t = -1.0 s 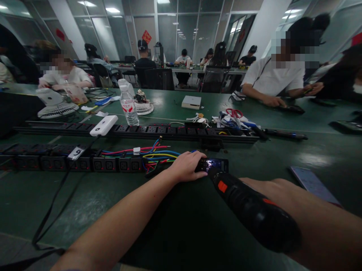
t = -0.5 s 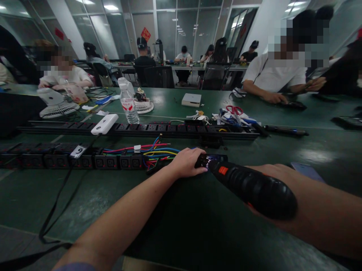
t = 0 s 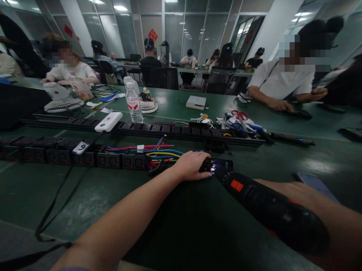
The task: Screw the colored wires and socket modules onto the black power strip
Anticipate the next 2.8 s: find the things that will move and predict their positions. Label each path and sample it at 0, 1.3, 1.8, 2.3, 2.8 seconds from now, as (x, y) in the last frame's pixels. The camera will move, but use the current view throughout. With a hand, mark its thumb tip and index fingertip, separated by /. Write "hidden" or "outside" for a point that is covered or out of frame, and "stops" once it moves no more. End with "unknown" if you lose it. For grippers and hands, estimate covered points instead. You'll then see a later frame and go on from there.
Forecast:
black and orange cordless screwdriver: hidden (252, 167) (258, 163) (262, 168) (264, 170)

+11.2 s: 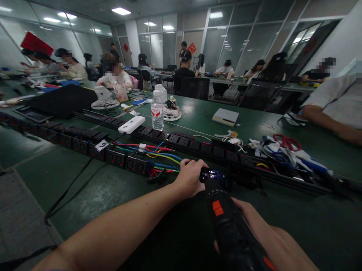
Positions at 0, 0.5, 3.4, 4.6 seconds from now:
right hand: (226, 241)/(222, 204) (225, 243)/(223, 203) (227, 248)/(224, 197) (225, 246)/(220, 200)

